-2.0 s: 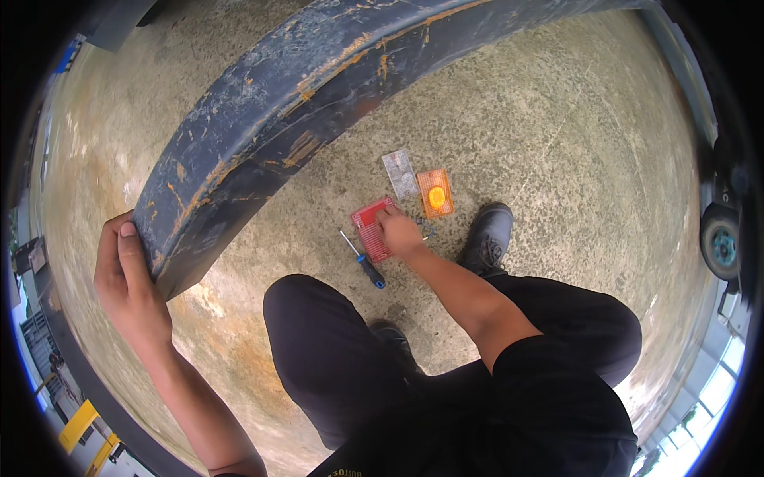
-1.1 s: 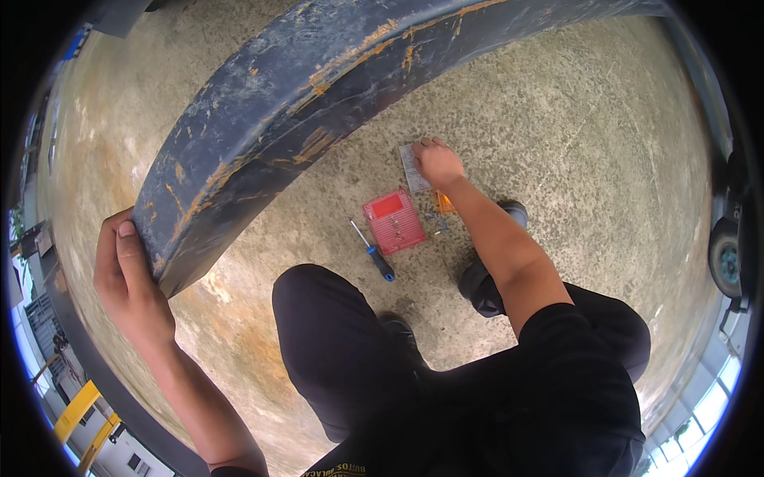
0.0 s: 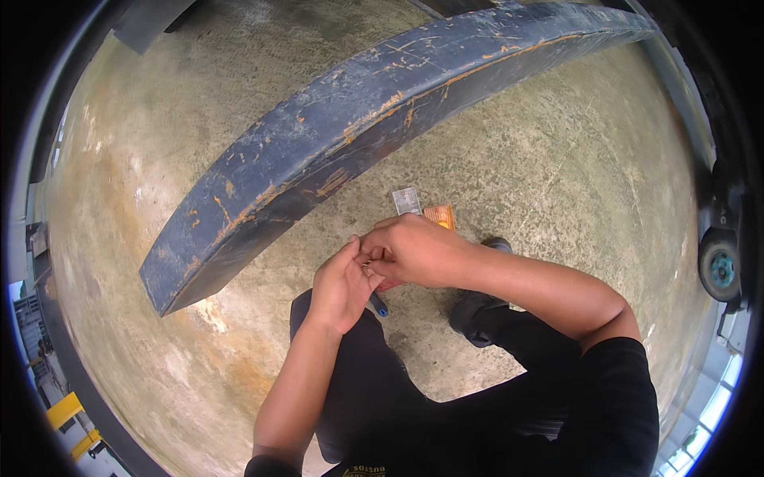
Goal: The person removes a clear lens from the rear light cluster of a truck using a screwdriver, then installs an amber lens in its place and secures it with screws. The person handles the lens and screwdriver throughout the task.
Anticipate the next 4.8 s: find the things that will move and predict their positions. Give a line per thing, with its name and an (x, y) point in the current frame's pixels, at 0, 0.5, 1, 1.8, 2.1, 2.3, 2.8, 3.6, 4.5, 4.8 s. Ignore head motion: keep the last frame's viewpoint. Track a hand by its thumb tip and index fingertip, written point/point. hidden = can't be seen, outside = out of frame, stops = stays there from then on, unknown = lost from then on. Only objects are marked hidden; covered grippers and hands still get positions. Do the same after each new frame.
clear ribbed lens: (407, 202) (407, 204) (362, 264) (209, 317) (171, 218) (178, 213) hidden hidden hidden hidden
blue and black screwdriver: (377, 303) (377, 303) (377, 303) (360, 262) (358, 262) (363, 260) (471, 229) hidden hidden hidden
left hand: (355, 238)/(379, 233) (345, 268)/(361, 270) (360, 262)/(357, 254) (217, 305)/(227, 286) (166, 182)/(190, 185) (169, 184)/(190, 186) (100, 47)/(120, 43) unknown
right hand: (380, 256)/(376, 247) (415, 233)/(413, 227) (373, 252)/(368, 250) (363, 289)/(364, 287) (366, 293)/(367, 289) (365, 290)/(364, 285) (488, 243)/(476, 214) unknown

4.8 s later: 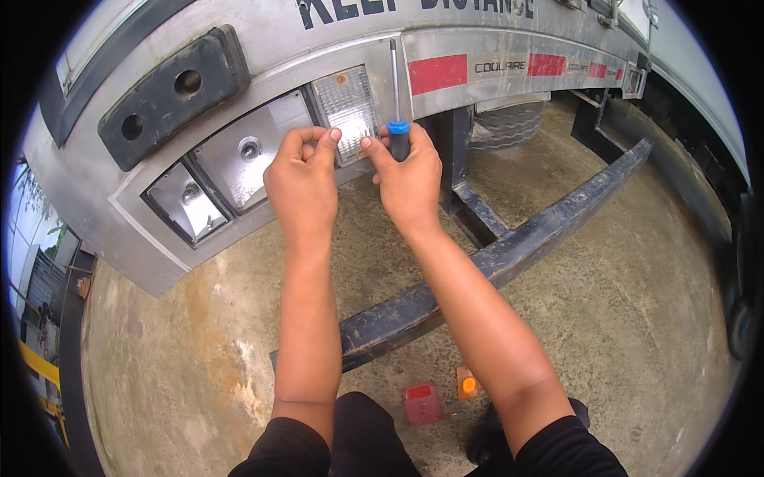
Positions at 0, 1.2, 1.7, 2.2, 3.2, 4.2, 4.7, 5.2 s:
blue and black screwdriver: (398, 123) (411, 125) (475, 203) (475, 199) (485, 202) (483, 202) (472, 210) (436, 211)
small metal screw: hidden hidden (386, 158) (389, 159) (390, 165) (387, 161) (391, 162) (363, 159)
left hand: (334, 134)/(322, 140) (364, 141)/(383, 130) (352, 129)/(372, 137) (362, 137)/(373, 136) (370, 139)/(384, 156) (364, 140)/(385, 155) (378, 142)/(392, 155) (357, 160)/(373, 148)
right hand: (363, 142)/(383, 140) (394, 147)/(410, 144) (496, 225)/(488, 182) (501, 219)/(489, 178) (509, 227)/(497, 184) (501, 224)/(492, 187) (488, 237)/(483, 202) (456, 242)/(459, 212)

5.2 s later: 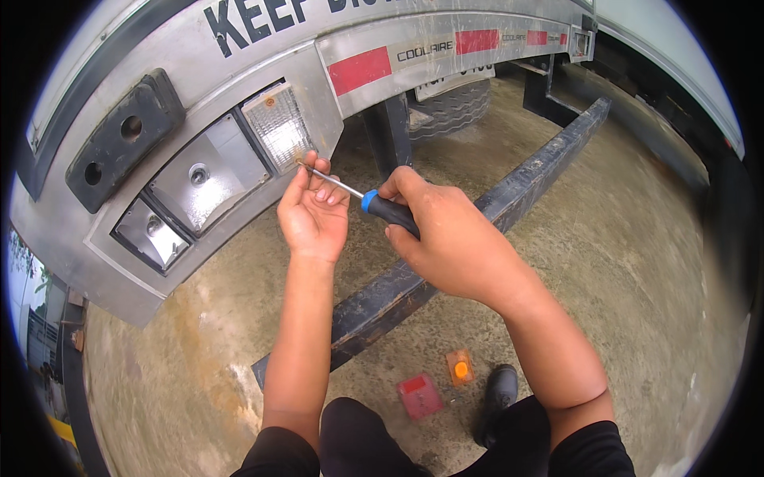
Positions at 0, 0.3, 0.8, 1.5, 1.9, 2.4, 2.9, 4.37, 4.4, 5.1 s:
blue and black screwdriver: (368, 200) (349, 196) (329, 167) (332, 177) (323, 186) (324, 185) (326, 196) (374, 172) (375, 173) (359, 177)
left hand: (299, 168)/(312, 153) (290, 165)/(309, 151) (295, 161)/(314, 154) (301, 185)/(336, 165) (290, 195)/(330, 181) (293, 205)/(333, 185) (299, 204)/(347, 191) (283, 160)/(298, 156) (283, 160)/(298, 156) (295, 151)/(308, 139)
right hand: (396, 227)/(396, 197) (369, 225)/(376, 200) (334, 218)/(340, 168) (333, 202)/(365, 189) (321, 232)/(361, 209) (321, 237)/(358, 192) (338, 243)/(376, 218) (433, 192)/(443, 149) (434, 192)/(443, 150) (430, 216)/(409, 163)

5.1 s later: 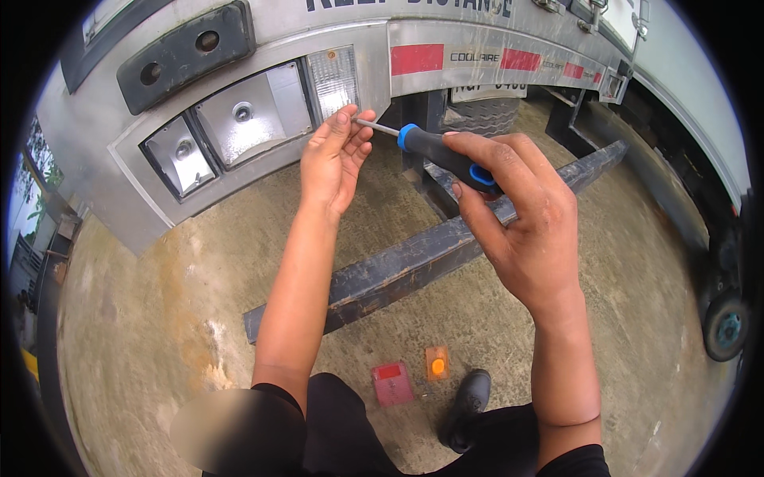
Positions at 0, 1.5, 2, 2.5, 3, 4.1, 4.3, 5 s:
blue and black screwdriver: (414, 140) (363, 59) (363, 53) (358, 52) (373, 57) (374, 50) (366, 51) (384, 54)
small metal screw: (352, 119) (330, 46) (318, 48) (304, 53) (313, 56) (309, 59) (307, 60) (318, 58)
left hand: (342, 113)/(353, 107) (345, 108)/(327, 70) (363, 119)/(357, 84) (360, 115)/(355, 87) (357, 115)/(358, 86) (356, 114)/(362, 86) unknown
right hand: (465, 188)/(460, 138) (382, 78)/(414, 66) (398, 72)/(432, 43) (365, 27)/(416, 26) (426, 46)/(450, 49) (414, 21)/(455, 37) (399, 39)/(465, 56) (424, 57)/(475, 64)

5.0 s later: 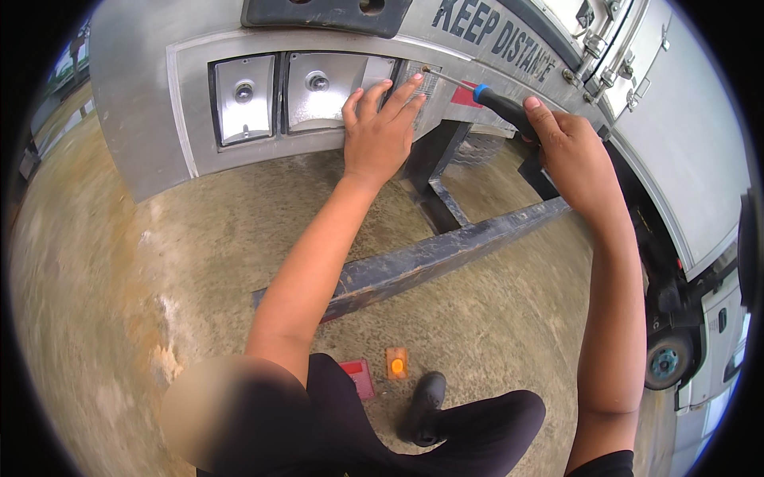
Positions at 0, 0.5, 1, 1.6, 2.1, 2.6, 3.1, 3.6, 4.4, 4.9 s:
blue and black screwdriver: (481, 94) (477, 94) (475, 97) (475, 96) (476, 95) (474, 98) (468, 99) (461, 99) (441, 178) (445, 167)
right hand: (519, 115)/(538, 129) (518, 98)/(520, 139) (505, 105)/(513, 141) (503, 112)/(516, 136) (502, 99)/(493, 110) (495, 111)/(501, 125) (483, 110)/(492, 120) (468, 120)/(478, 133) (453, 207)/(461, 187) (457, 199)/(466, 180)

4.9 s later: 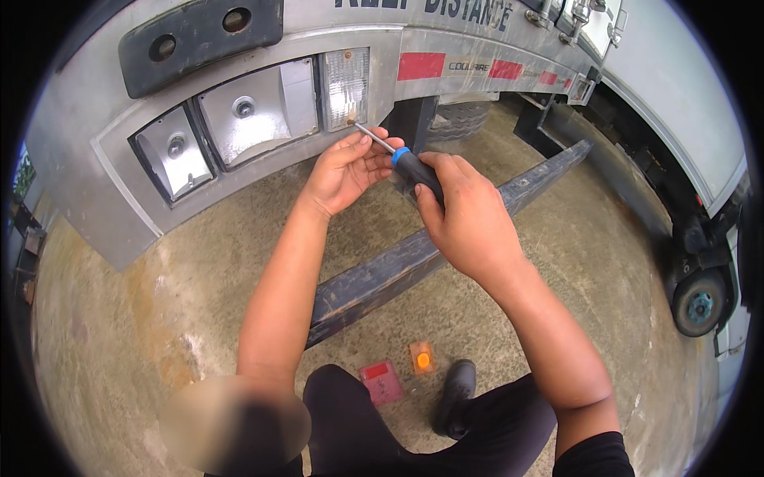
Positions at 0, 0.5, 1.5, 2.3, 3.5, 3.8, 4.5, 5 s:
right hand: (422, 190)/(430, 165) (424, 192)/(430, 165) (427, 195)/(432, 171) (428, 184)/(434, 161) (434, 163)/(437, 172) (422, 182)/(431, 191) (424, 182)/(442, 174) (424, 175)/(434, 182)

